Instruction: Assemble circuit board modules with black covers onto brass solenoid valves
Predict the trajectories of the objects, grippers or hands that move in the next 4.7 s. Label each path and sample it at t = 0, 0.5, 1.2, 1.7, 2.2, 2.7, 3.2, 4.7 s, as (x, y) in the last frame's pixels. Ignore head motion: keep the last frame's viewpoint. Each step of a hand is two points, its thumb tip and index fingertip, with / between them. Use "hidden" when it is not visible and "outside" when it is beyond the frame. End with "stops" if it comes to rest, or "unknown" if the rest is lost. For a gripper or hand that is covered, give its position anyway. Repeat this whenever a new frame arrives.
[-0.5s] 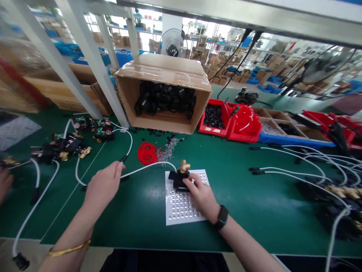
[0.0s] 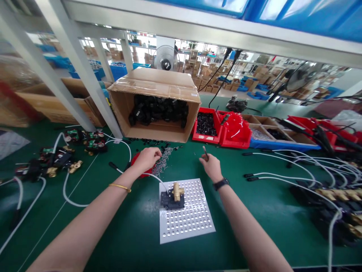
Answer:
black valve module with brass fitting and white cable: (173, 197) (173, 197) (173, 197) (173, 197) (172, 199) (170, 200) (237, 166) (237, 166)
black tweezers: (205, 153) (191, 149) (171, 160) (189, 174) (184, 185) (187, 189) (190, 190) (192, 211)
left hand: (159, 160)/(160, 159) (168, 160)/(167, 161) (149, 187)/(147, 189) (161, 182)/(159, 185) (166, 189)/(167, 190) (160, 188)/(168, 192) (150, 185)/(154, 180) (161, 214)/(162, 216)
right hand: (199, 162)/(200, 162) (189, 154)/(190, 153) (172, 165)/(171, 165) (184, 182)/(183, 183) (185, 190)/(180, 190) (186, 191)/(182, 191) (187, 184)/(184, 187) (187, 209)/(185, 211)

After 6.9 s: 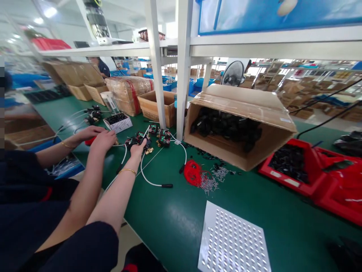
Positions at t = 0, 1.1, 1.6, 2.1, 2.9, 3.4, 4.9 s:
black valve module with brass fitting and white cable: hidden (153, 148) hidden hidden (204, 220) (198, 219) (194, 219)
black tweezers: hidden hidden outside outside (253, 265) (232, 221) (186, 194)

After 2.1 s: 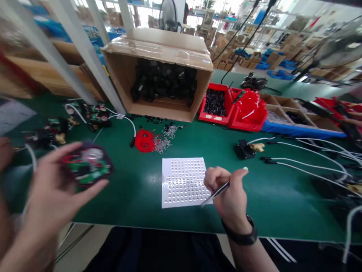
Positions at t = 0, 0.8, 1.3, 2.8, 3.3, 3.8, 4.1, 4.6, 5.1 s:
black valve module with brass fitting and white cable: hidden (153, 178) (150, 180) (147, 182) (148, 182) (148, 179) (149, 180) (160, 206) (163, 202)
black tweezers: (221, 190) (195, 185) (177, 166) (133, 164) (139, 163) (141, 161) (146, 155) (190, 176) (190, 178)
right hand: (248, 174)/(215, 192) (184, 181)/(184, 182) (170, 168)/(166, 164) (140, 169)/(147, 167) (148, 166)/(150, 168) (151, 165)/(151, 168) (150, 159)/(149, 163) (182, 173)/(182, 177) (179, 174)/(181, 178)

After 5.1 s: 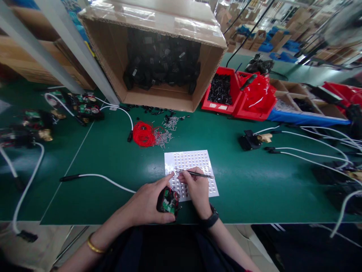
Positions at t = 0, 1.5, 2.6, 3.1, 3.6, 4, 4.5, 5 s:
black valve module with brass fitting and white cable: (169, 201) (161, 166) (161, 165) (158, 158) (157, 159) (158, 161) (171, 166) (177, 168)
black plastic cover: hidden hidden hidden hidden hidden (213, 145) (205, 154) (178, 165)
black tweezers: (196, 174) (189, 167) (190, 165) (186, 95) (174, 93) (228, 138) (206, 139) (198, 149)
left hand: (173, 218)/(175, 176) (168, 179)/(155, 156) (168, 174)/(153, 151) (158, 167)/(157, 157) (158, 165)/(147, 149) (164, 166)/(151, 150) (178, 176)/(169, 152) (181, 178)/(174, 154)
right hand: (184, 170)/(185, 174) (178, 165)/(181, 165) (177, 162)/(178, 162) (185, 104)/(180, 102) (182, 96)/(181, 99) (223, 140)/(220, 148) (208, 143)/(195, 142) (181, 165)/(177, 152)

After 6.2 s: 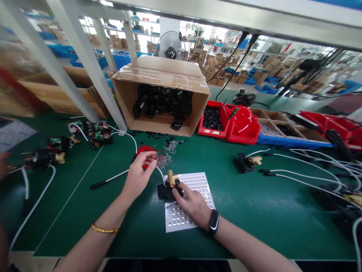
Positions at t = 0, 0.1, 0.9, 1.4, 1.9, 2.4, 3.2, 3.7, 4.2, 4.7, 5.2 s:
black valve module with brass fitting and white cable: (170, 188) (166, 196) (165, 196) (165, 196) (165, 196) (164, 196) (159, 199) stops
black plastic cover: (169, 195) (165, 202) (166, 201) (166, 201) (166, 201) (165, 201) (161, 204) stops
black tweezers: hidden hidden hidden hidden (187, 182) (184, 194) (174, 155) (177, 166) (181, 180) (179, 172) (172, 186)
left hand: (155, 161)/(156, 155) (160, 158)/(163, 157) (172, 150)/(173, 151) (141, 182)/(139, 181) (155, 197)/(156, 200) (152, 202)/(157, 199) (166, 159)/(164, 160) (137, 186)/(137, 185) (136, 190)/(137, 192) (146, 197)/(145, 196) (148, 201)/(154, 199)
right hand: (184, 198)/(172, 191) (183, 208)/(171, 201) (178, 152)/(179, 151) (176, 151)/(173, 151) (180, 191)/(180, 189) (181, 195)/(175, 193) (172, 160)/(172, 159) (172, 159)/(172, 160) (175, 189)/(173, 190) (170, 183)/(171, 182) (169, 186)/(163, 188)

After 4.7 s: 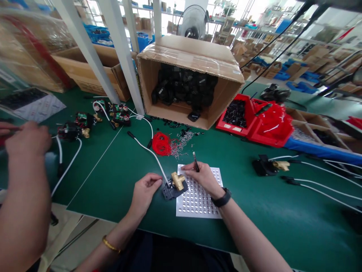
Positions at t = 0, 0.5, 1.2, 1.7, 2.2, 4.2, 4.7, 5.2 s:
black valve module with brass fitting and white cable: (175, 187) (175, 185) (176, 184) (173, 183) (175, 184) (265, 175) stops
black valve module with circuit board and white cable: (119, 115) (119, 115) (119, 115) (119, 115) (119, 115) (120, 115) (42, 116) (113, 165)
black plastic cover: (176, 192) (175, 191) (176, 190) (173, 190) (174, 190) (260, 181) stops
black tweezers: (196, 162) (188, 175) (186, 184) (180, 184) (181, 185) hidden hidden hidden
left hand: (162, 180)/(161, 179) (164, 185)/(169, 184) (172, 170)/(171, 172) (159, 197)/(162, 196) (163, 191)/(162, 195) (125, 127)/(119, 113) (36, 113)/(22, 109) (121, 168)/(99, 160)
right hand: (186, 172)/(186, 171) (184, 174)/(178, 175) (181, 198)/(176, 176) (174, 195)/(177, 175) (174, 196)/(178, 176) unknown

